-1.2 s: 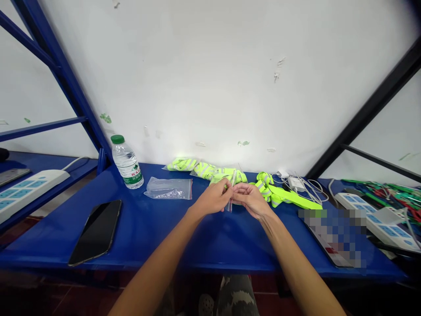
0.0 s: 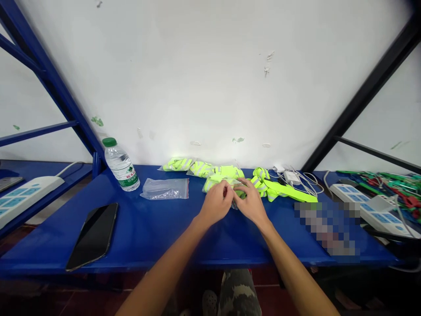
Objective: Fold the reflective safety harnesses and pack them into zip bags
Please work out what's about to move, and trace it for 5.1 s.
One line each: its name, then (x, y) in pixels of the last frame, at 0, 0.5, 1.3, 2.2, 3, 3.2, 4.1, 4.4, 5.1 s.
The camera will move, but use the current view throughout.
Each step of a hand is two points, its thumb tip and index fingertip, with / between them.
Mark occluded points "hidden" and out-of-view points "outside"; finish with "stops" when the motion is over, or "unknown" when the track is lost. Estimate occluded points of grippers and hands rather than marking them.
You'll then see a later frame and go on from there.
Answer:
neon yellow reflective harness: (216, 183) (235, 188) (236, 189) (237, 188) (234, 201) (233, 203) (236, 198) (243, 206) (219, 213)
neon yellow reflective harness: (229, 171) (229, 171) (229, 171) (229, 171) (229, 171) (229, 171) (229, 171) (230, 174) (233, 181)
clear zip bag: (226, 187) (208, 189) (164, 180) stops
clear zip bag: (230, 171) (230, 171) (230, 171) (230, 171) (230, 171) (230, 171) (230, 171) (231, 173) (235, 181)
left hand: (231, 188)/(230, 195) (197, 175)/(201, 182) (231, 191)/(235, 175) (233, 204)/(223, 170) (232, 181)/(225, 170) (233, 184)/(226, 172) (229, 194)/(216, 177) (239, 204)/(225, 186) (227, 180)/(227, 185)
right hand: (233, 191)/(233, 191) (259, 181)/(260, 183) (266, 187)/(267, 183) (255, 183)/(247, 178) (245, 187)/(242, 178) (246, 189)/(243, 180) (262, 157)/(261, 153) unknown

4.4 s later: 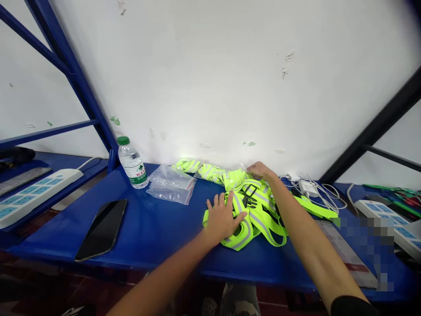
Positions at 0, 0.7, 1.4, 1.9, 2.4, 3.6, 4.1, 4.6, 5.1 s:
neon yellow reflective harness: (250, 215) (224, 222) stops
neon yellow reflective harness: (238, 179) (241, 188) (242, 193) (239, 188) (263, 188) (248, 192) (250, 202) stops
clear zip bag: (240, 179) (244, 187) (245, 190) (266, 201) (177, 179) stops
left hand: (245, 212)/(232, 191) (234, 186)/(234, 191) (232, 184)/(228, 195) unknown

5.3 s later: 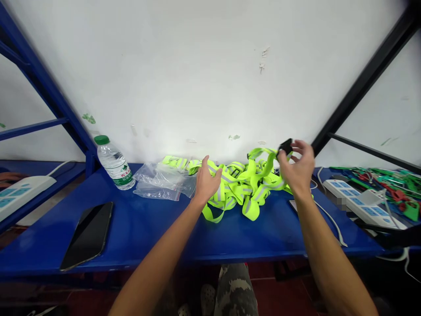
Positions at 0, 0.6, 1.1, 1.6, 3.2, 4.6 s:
neon yellow reflective harness: (250, 182) (241, 187) (239, 188) (253, 192) (253, 192) hidden
neon yellow reflective harness: (195, 166) (195, 166) (195, 166) (197, 168) (216, 178) (234, 175)
clear zip bag: (166, 177) (167, 189) (158, 194) (160, 203) (158, 204) hidden
clear zip bag: (195, 166) (195, 166) (195, 166) (198, 168) (220, 178) (157, 196)
clear zip bag: (157, 192) (152, 197) (149, 201) (153, 211) (153, 213) hidden
left hand: (221, 171)/(210, 157) (173, 187)/(166, 178) (156, 193)/(165, 185) (177, 200)/(173, 197) (206, 168)/(218, 177) (218, 163)/(209, 155)
right hand: (273, 155)/(284, 144) (241, 186)/(239, 183) (210, 179)/(214, 183) (212, 170)/(212, 168) (233, 170)/(242, 172) (259, 157)/(260, 160)

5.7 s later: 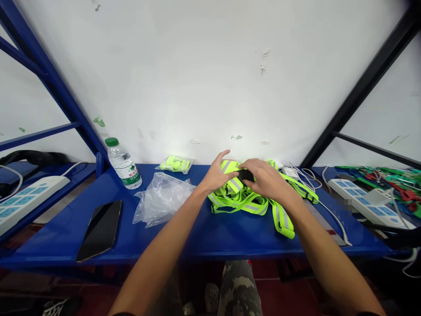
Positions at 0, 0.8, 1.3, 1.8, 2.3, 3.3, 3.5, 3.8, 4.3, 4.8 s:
neon yellow reflective harness: (238, 183) (231, 185) (222, 176) (233, 177) hidden hidden hidden hidden hidden hidden
neon yellow reflective harness: (176, 164) (176, 164) (176, 164) (173, 165) (185, 163) (216, 176) (219, 175) (221, 175) (214, 174) (251, 170)
clear zip bag: (166, 193) (166, 193) (165, 202) (168, 202) (168, 202) (168, 202) (168, 202) (168, 202) (168, 202) hidden
clear zip bag: (176, 164) (176, 164) (176, 164) (173, 165) (185, 162) (217, 174) (220, 172) (224, 174) (201, 185) (170, 200)
left hand: (240, 174)/(230, 151) (207, 162)/(205, 151) (176, 188)/(169, 182) (179, 203)/(180, 192) (187, 175)/(188, 179) (212, 170)/(209, 177) (220, 173)/(217, 179) (224, 178)/(222, 183) (195, 166)/(199, 173) (171, 171)/(161, 166)
right hand: (247, 179)/(239, 170) (247, 167)/(241, 153) (210, 167)/(206, 160) (186, 160)/(188, 162) (194, 157)/(196, 150) (226, 175)/(225, 175) (220, 180)/(222, 182) (222, 184)/(225, 187) unknown

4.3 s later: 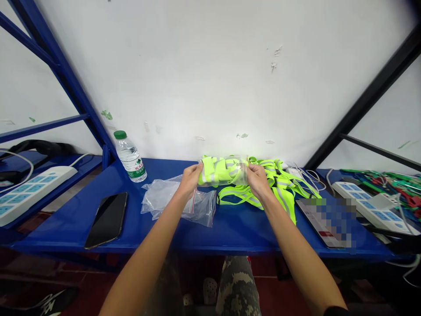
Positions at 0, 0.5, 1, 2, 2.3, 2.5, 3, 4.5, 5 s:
neon yellow reflective harness: (218, 170) (256, 168) (248, 159) (236, 169) (236, 170) (236, 172) (237, 175) (232, 183) (223, 176)
clear zip bag: (207, 180) (177, 193) (177, 193) (177, 193) (177, 193) (177, 193) (177, 193) (173, 195) (164, 192)
left hand: (200, 162)/(203, 169) (176, 165)/(167, 160) (226, 168)/(220, 165) (227, 161)/(228, 143) (236, 167)/(228, 145) (231, 155)/(226, 148) (230, 160)/(228, 150) (188, 205)/(192, 191) (186, 205)/(178, 191)

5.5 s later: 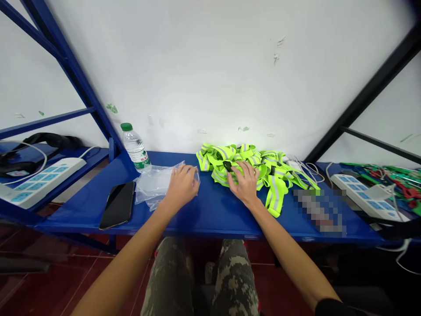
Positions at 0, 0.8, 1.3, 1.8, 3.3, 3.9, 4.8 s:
neon yellow reflective harness: (230, 170) (230, 171) (236, 160) (302, 85) (226, 152) (209, 147) (247, 139)
left hand: (196, 179)/(199, 173) (220, 170)/(219, 165) (224, 163)/(220, 156) (232, 162)/(222, 148) (181, 118)/(179, 135) (192, 111)/(198, 114) (207, 108)/(204, 118)
right hand: (231, 176)/(231, 170) (232, 175)/(234, 170) (238, 140)/(240, 145) outside/(364, 11) (299, 142)/(295, 143) unknown

